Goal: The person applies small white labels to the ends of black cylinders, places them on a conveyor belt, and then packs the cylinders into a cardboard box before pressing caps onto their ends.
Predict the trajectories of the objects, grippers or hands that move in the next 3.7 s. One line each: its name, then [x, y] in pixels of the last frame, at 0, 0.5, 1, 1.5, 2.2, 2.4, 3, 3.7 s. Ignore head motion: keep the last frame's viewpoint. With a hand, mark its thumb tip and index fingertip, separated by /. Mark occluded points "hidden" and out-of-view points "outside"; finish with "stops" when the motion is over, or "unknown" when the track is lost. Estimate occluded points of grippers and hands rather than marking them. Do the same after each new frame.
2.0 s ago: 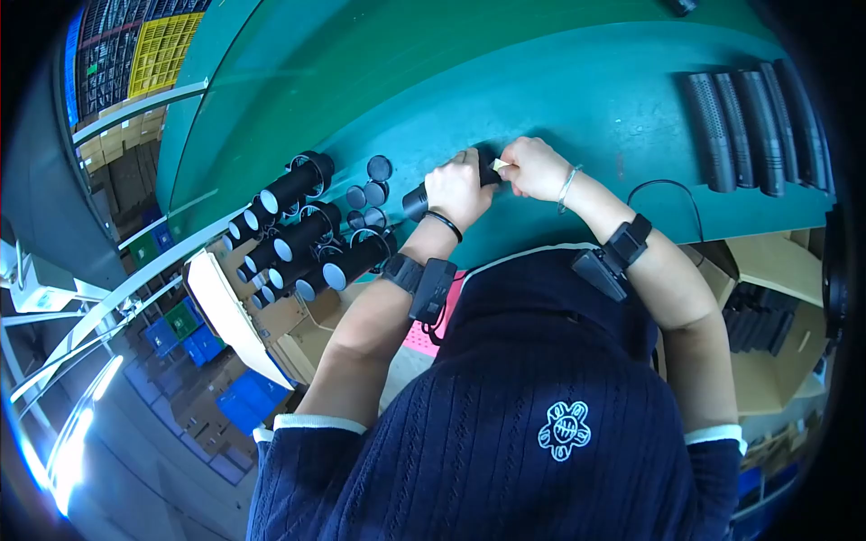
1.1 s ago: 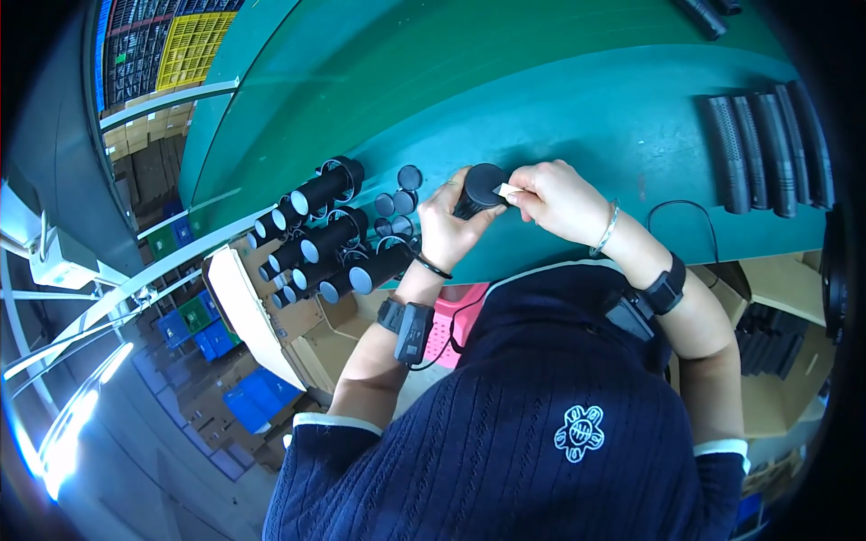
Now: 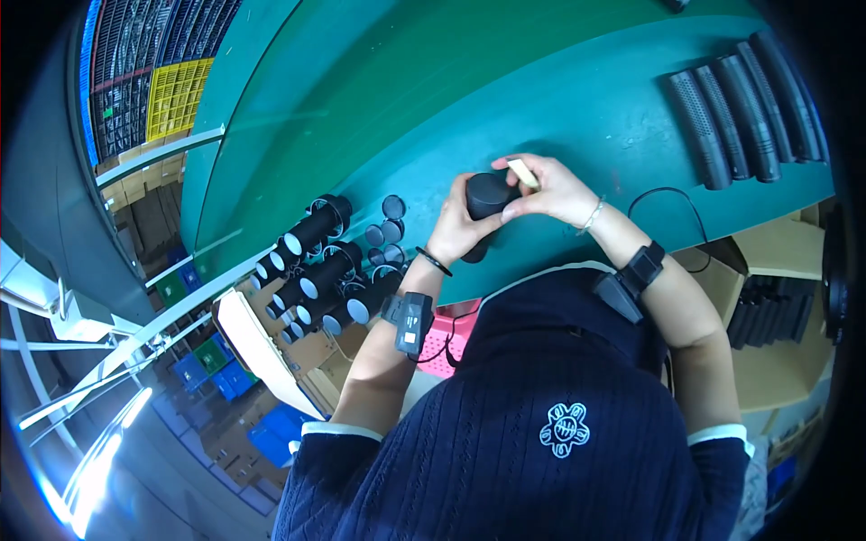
black cylinder with end cap: [484, 207] [488, 214] [481, 204] [466, 210] [464, 211] [465, 212] [465, 209] [442, 210]
small cream label strip: [522, 173] [511, 186] [509, 191] [504, 195] [503, 195] [502, 194] [503, 194] [511, 188]
left hand: [509, 217]/[480, 176] [507, 231]/[492, 192] [495, 221]/[477, 182] [493, 217]/[481, 180] [495, 219]/[481, 181] [494, 218]/[480, 180] [493, 217]/[480, 180] [459, 233]/[413, 196]
right hand: [508, 207]/[499, 177] [501, 227]/[494, 180] [513, 194]/[516, 203] [505, 196]/[517, 212] [508, 197]/[518, 213] [507, 197]/[517, 213] [507, 198]/[515, 213] [509, 193]/[520, 203]

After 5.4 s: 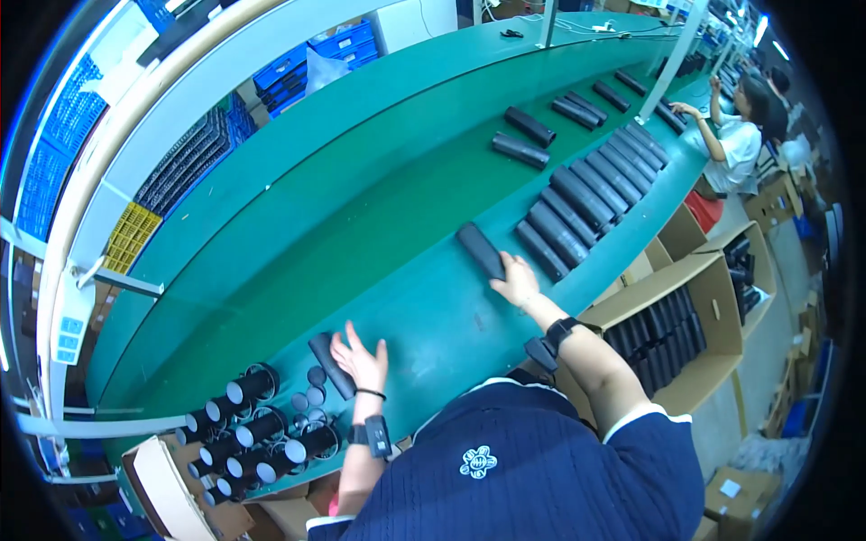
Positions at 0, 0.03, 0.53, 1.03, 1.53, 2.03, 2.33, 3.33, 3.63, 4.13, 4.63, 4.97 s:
black cylinder with end cap: [333, 365] [333, 365] [333, 365] [333, 365] [338, 356] [408, 360] [408, 360] [399, 365] [416, 366] [424, 354] [418, 360] [420, 364]
black cylinder: [482, 253] [474, 247] [448, 175] [417, 207] stops
black cylinder: [558, 234] [558, 234] [558, 234] [547, 228] [387, 218] [334, 277] stops
left hand: [378, 345]/[345, 325] [385, 348]/[354, 328] [387, 382]/[385, 390] [382, 361]/[380, 369] [356, 360]/[324, 358] [426, 369]/[395, 350] [421, 370]/[397, 347] [408, 379]/[389, 351] [432, 380]/[401, 354] [436, 363]/[415, 346] [431, 369]/[408, 348] [430, 375]/[411, 350]
right hand: [500, 283]/[508, 247] [491, 276]/[498, 240] [462, 207]/[463, 186] [557, 251]/[562, 216] [407, 229]/[400, 207] [414, 376]/[390, 345] [411, 377]/[392, 342] [409, 378]/[386, 349] [421, 382]/[397, 351] [426, 367]/[411, 337] [423, 374]/[405, 343] [426, 377]/[404, 346]

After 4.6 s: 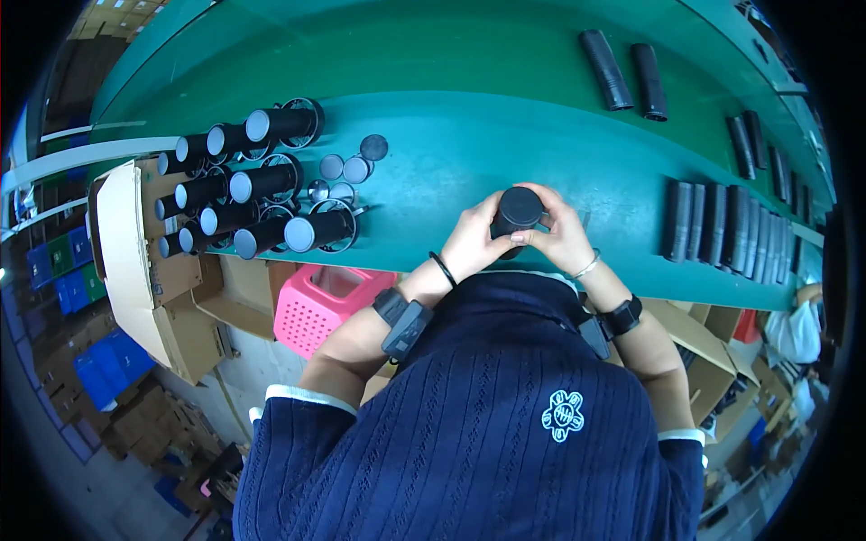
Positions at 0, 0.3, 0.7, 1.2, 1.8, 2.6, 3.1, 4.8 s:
black cylinder with end cap: [516, 216] [515, 224] [508, 219] [494, 215] [498, 224] [505, 227] [493, 209] [428, 196]
left hand: [524, 238]/[514, 196] [519, 244]/[515, 200] [520, 238]/[507, 195] [505, 241]/[495, 193] [502, 238]/[496, 198] [508, 237]/[504, 203] [504, 228]/[490, 186] [449, 212]/[423, 173]
right hand: [515, 238]/[518, 189] [517, 246]/[516, 192] [507, 243]/[509, 194] [496, 237]/[496, 185] [494, 247]/[500, 197] [501, 243]/[509, 199] [520, 240]/[522, 165] unknown

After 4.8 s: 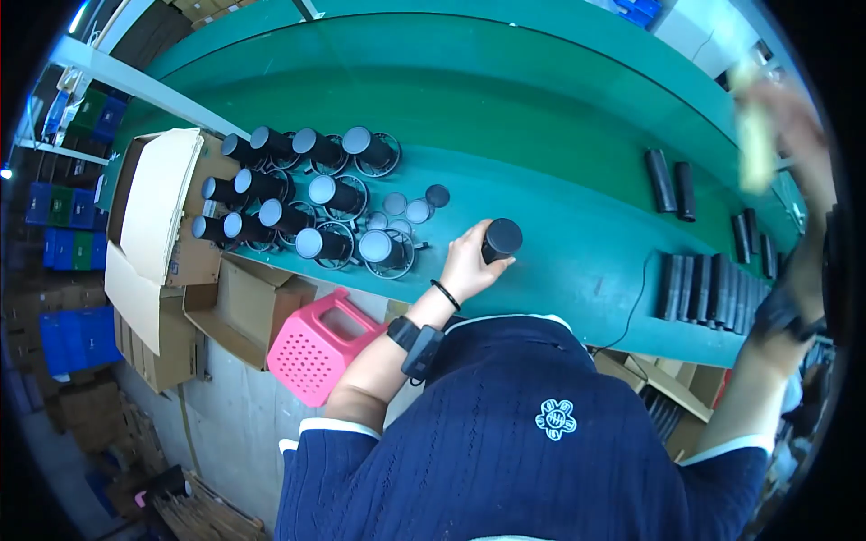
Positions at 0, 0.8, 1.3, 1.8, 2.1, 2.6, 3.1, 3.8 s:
black cylinder with end cap: [499, 241] [541, 262] [543, 262] [524, 251] [520, 253] [522, 254] [502, 253] [497, 255]
small cream label strip: hidden [598, 268] [598, 268] [570, 267] [565, 264] [568, 263] [557, 260] [551, 264]
left hand: [509, 259]/[493, 224] [544, 282]/[538, 244] [544, 277]/[542, 244] [525, 268]/[523, 231] [521, 269]/[521, 234] [525, 271]/[525, 236] [515, 271]/[521, 240] [513, 273]/[518, 245]

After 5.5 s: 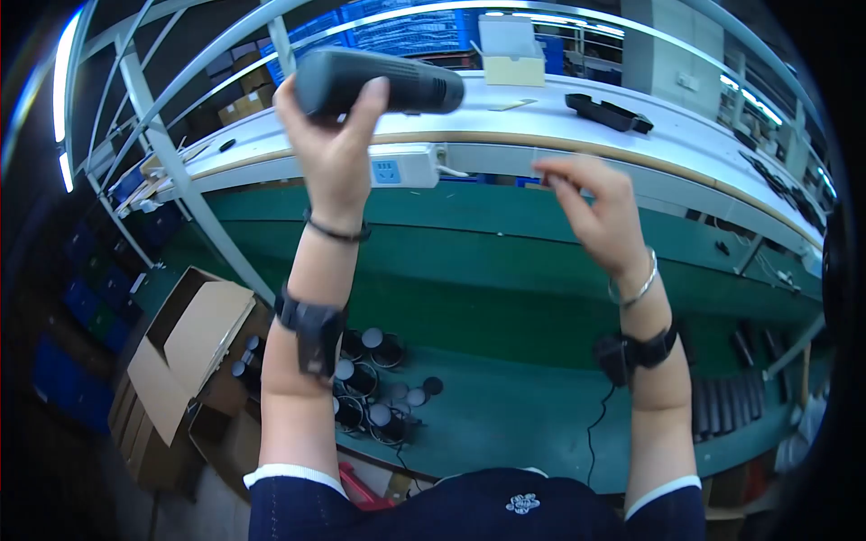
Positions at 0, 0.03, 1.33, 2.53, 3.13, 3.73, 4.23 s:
black cylinder with end cap: [376, 85] [382, 78] [427, 91] stops
black cylinder: hidden hidden [595, 337] [635, 335] stops
black cylinder: hidden hidden hidden [543, 346] [538, 325] stops
black cylinder: hidden hidden hidden [683, 404] [606, 394] [471, 312] [474, 321]
black cylinder: hidden hidden hidden hidden [699, 407] [658, 415] [549, 349]
left hand: [381, 87]/[333, 63] [403, 81]/[346, 52] [392, 84]/[377, 42] [552, 353]/[542, 347] [595, 393]/[593, 387] [481, 324]/[455, 304] [547, 372]/[537, 362]
right hand: [561, 184]/[541, 170] [564, 203]/[544, 190] [601, 360]/[607, 342] [668, 419]/[687, 400] [605, 415]/[619, 397] [648, 448]/[668, 429] [546, 394]/[558, 372]

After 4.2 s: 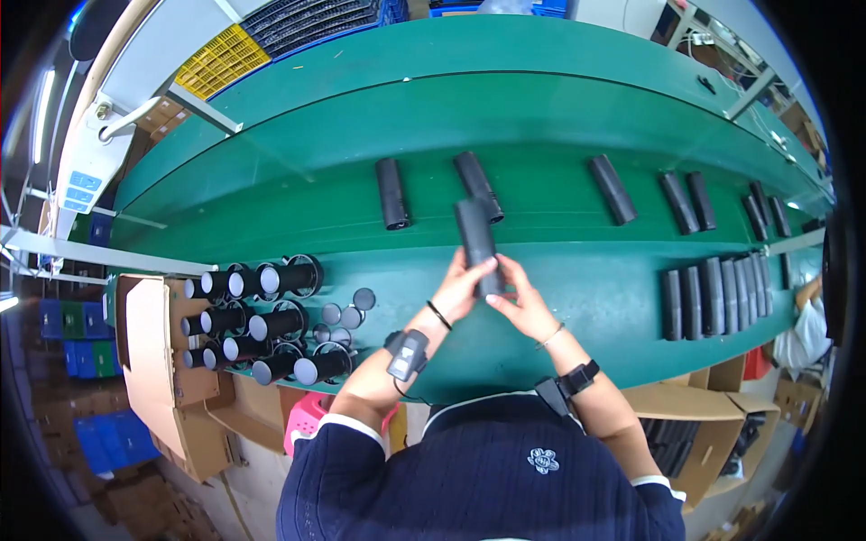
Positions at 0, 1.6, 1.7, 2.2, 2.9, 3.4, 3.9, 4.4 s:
black cylinder: [479, 249] [471, 233] stops
bunch of black cylinders: hidden [558, 440] [558, 440] [558, 440] [571, 433] [584, 434] stops
left hand: [492, 261]/[479, 241] [642, 450]/[638, 451] [642, 450]/[639, 450] [621, 466]/[630, 462] [619, 461]/[631, 461] [622, 469]/[627, 460] [623, 464]/[620, 451] [632, 451]/[619, 443]
right hand: [495, 294]/[508, 257] [585, 472]/[581, 476] [578, 469]/[574, 472] [555, 442]/[546, 436] [562, 461]/[550, 459] [589, 467]/[576, 467] [598, 469]/[576, 470] [606, 472]/[598, 466]

